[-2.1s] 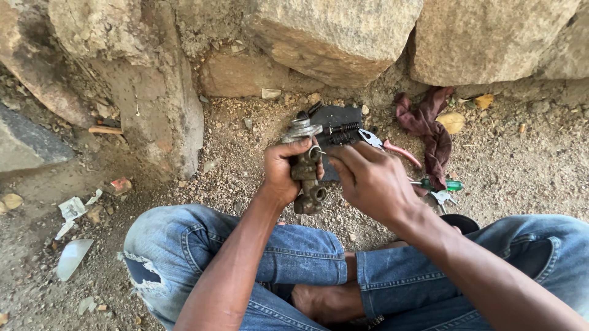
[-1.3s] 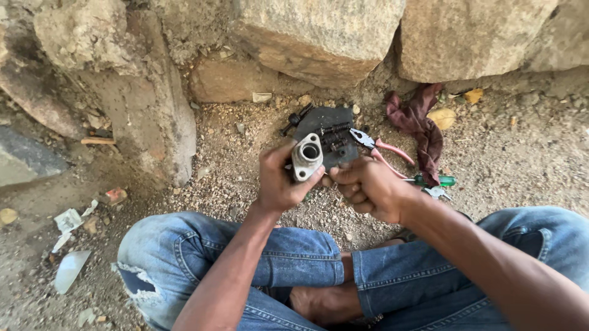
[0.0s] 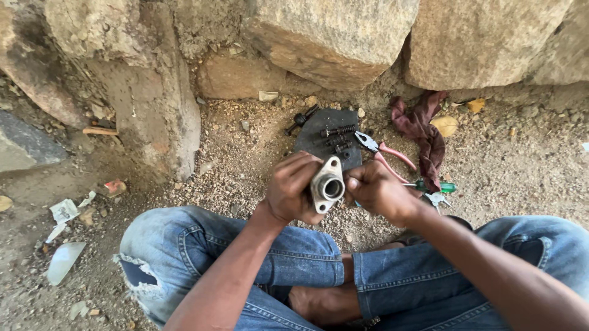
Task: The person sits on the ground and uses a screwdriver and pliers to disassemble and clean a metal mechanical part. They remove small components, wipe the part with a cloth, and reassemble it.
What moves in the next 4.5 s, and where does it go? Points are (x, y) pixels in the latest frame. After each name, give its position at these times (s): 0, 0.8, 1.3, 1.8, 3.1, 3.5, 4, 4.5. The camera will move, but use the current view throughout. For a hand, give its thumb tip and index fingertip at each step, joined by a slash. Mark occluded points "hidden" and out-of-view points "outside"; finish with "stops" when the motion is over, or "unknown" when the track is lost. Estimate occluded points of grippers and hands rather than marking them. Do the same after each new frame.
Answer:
metal brake master cylinder: (327, 186) (324, 180) (326, 187) (317, 181) (263, 150) (296, 169) (304, 170) (304, 169)
left hand: (329, 185)/(325, 173) (338, 180)/(329, 168) (334, 186)/(326, 175) (328, 180)/(320, 169) (260, 124)/(263, 120) (295, 144)/(307, 146) (292, 140)/(312, 149) (302, 144)/(314, 144)
right hand: (345, 181)/(351, 198) (348, 181)/(346, 190) (342, 184)/(349, 202) (336, 179)/(337, 191) (373, 152)/(367, 152) (361, 168)/(343, 153) (343, 178)/(338, 172) (359, 188)/(343, 162)

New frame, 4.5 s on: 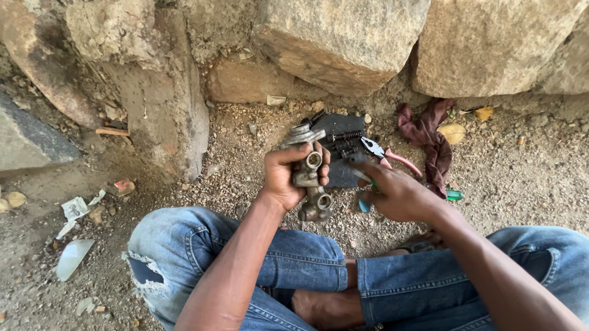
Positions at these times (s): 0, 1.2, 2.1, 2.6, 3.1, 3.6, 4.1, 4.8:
small green screwdriver: (366, 178) (355, 135) (338, 172) (350, 176) (345, 176) (347, 168) (353, 177) (348, 180)
left hand: (308, 148)/(320, 148) (320, 165)/(323, 158) (318, 157)/(319, 154) (316, 159)/(318, 153) (317, 160)/(320, 154) (318, 156)/(320, 148) (321, 161)/(319, 150) (317, 164)/(316, 153)
right hand: (364, 194)/(349, 167) (368, 140)/(360, 136) (345, 177)/(333, 170) (342, 176)/(332, 171) (340, 175)/(334, 170) (344, 169)/(334, 167) (337, 173)/(334, 173) (331, 169)/(332, 175)

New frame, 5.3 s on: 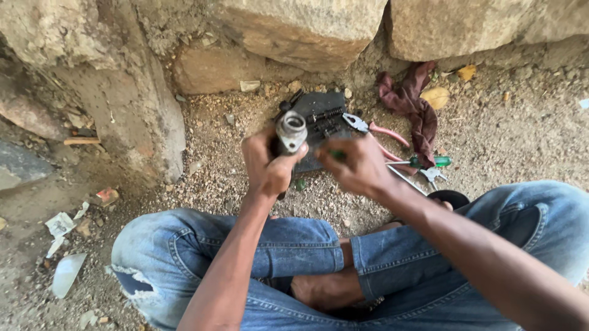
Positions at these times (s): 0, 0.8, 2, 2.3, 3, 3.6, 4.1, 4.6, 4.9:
metal brake master cylinder: (289, 147) (289, 153) (285, 151) (286, 151) (292, 157) (290, 149) (291, 146) (293, 150) (277, 154)
small green screwdriver: (335, 154) (333, 153) (330, 163) (331, 161) (320, 146) (330, 150) (363, 134) (364, 134) (359, 146)
left hand: (299, 147)/(297, 135) (297, 147)/(300, 136) (294, 151)/(295, 140) (296, 147)/(298, 139) (298, 144)/(300, 133) (298, 147)/(297, 136) (291, 152)/(279, 133) (287, 160)/(282, 143) (282, 130)/(285, 127)
right hand: (319, 151)/(319, 155) (320, 154)/(324, 154) (311, 155)/(314, 158) (311, 155)/(313, 159) (312, 148)/(319, 145) (308, 147)/(307, 153) (343, 129)/(346, 128) (344, 131)/(344, 133) (350, 146)/(345, 143)

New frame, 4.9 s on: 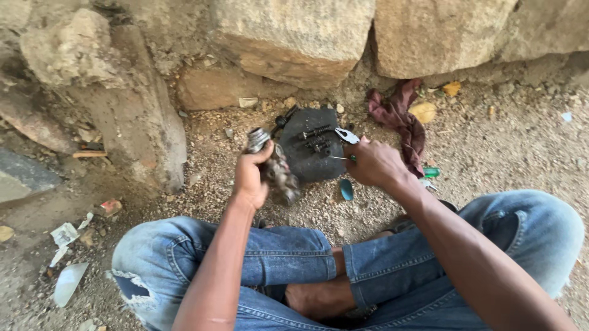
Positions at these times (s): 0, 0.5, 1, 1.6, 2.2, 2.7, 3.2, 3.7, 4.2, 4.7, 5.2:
metal brake master cylinder: (273, 166) (288, 174) (284, 168) (301, 173) (307, 182) (298, 176) (296, 165) (290, 189) (292, 168) (320, 133) (285, 159)
small green screwdriver: (351, 158) (364, 154) (381, 162) stops
maroon cloth rag: (401, 118) (401, 118) (393, 102) (343, 180) (326, 172) (314, 164) (323, 185) (331, 193) (325, 185) (334, 182) (350, 170)
left hand: (279, 143)/(281, 140) (280, 154)/(298, 148) (273, 139)/(292, 136) (302, 151)/(307, 146) (307, 160)/(317, 156) (300, 156)/(309, 152) (309, 162)/(304, 153) (313, 152)/(320, 166) (305, 142)/(311, 151) (339, 141)/(330, 120) (280, 116)/(299, 119)
right hand: (343, 158)/(339, 156) (352, 151)/(363, 148) (385, 104)/(418, 77) (360, 169)/(343, 149) (329, 178)/(322, 161) (314, 182)/(312, 157) (318, 173)/(309, 170) (331, 174)/(308, 173) (315, 161)/(317, 140) (327, 145)/(317, 160) (335, 144)/(337, 144)

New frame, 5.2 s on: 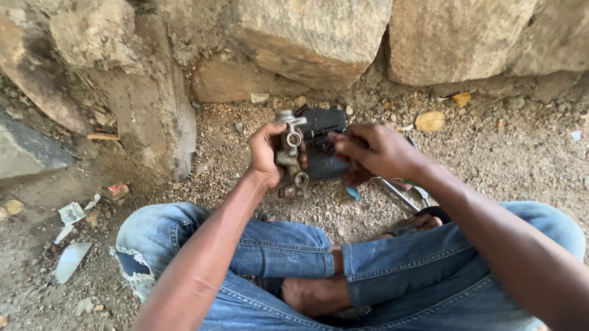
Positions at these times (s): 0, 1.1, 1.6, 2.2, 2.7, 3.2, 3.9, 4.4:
metal brake master cylinder: (292, 154) (308, 153) (301, 159) (314, 171) (291, 156) (286, 157) (292, 157) (291, 159)
maroon cloth rag: (355, 170) (323, 179) (311, 183) (315, 208) (407, 157) stops
small teal-backed sandpaper piece: (352, 192) (352, 192) (352, 192) (352, 192) (352, 192) (352, 192) (330, 161) (334, 169)
left hand: (290, 112)/(309, 116) (326, 153)/(323, 147) (314, 146)/(313, 143) (325, 180)/(316, 169) (281, 139)/(298, 135) (273, 127)/(292, 130) (290, 136)/(301, 128) (294, 141)/(301, 126)
right hand: (342, 145)/(343, 145) (327, 168)/(325, 182) (322, 172)/(328, 159) (324, 176)/(308, 188) (399, 124)/(412, 144) (350, 169)/(340, 159) (333, 166)/(320, 161) (330, 167)/(335, 163)

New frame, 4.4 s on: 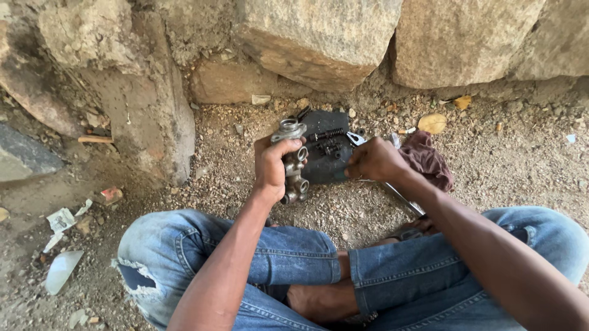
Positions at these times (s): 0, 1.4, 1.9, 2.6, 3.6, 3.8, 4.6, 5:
metal brake master cylinder: (294, 162) (307, 177) (308, 177) (311, 178) (308, 174) (309, 160) (307, 160) (315, 146)
left hand: (297, 144)/(303, 128) (315, 155)/(319, 155) (313, 152)/(317, 153) (319, 156)/(322, 156) (320, 160)/(319, 163) (321, 160)/(315, 158) (327, 140)/(325, 144) (336, 121)/(336, 128)
right hand: (333, 170)/(337, 166) (320, 168)/(321, 164) (322, 167)/(319, 157) (333, 168)/(329, 160) (327, 173)/(332, 171) (317, 175)/(319, 181) (326, 159)/(330, 156) (335, 154)/(334, 161)

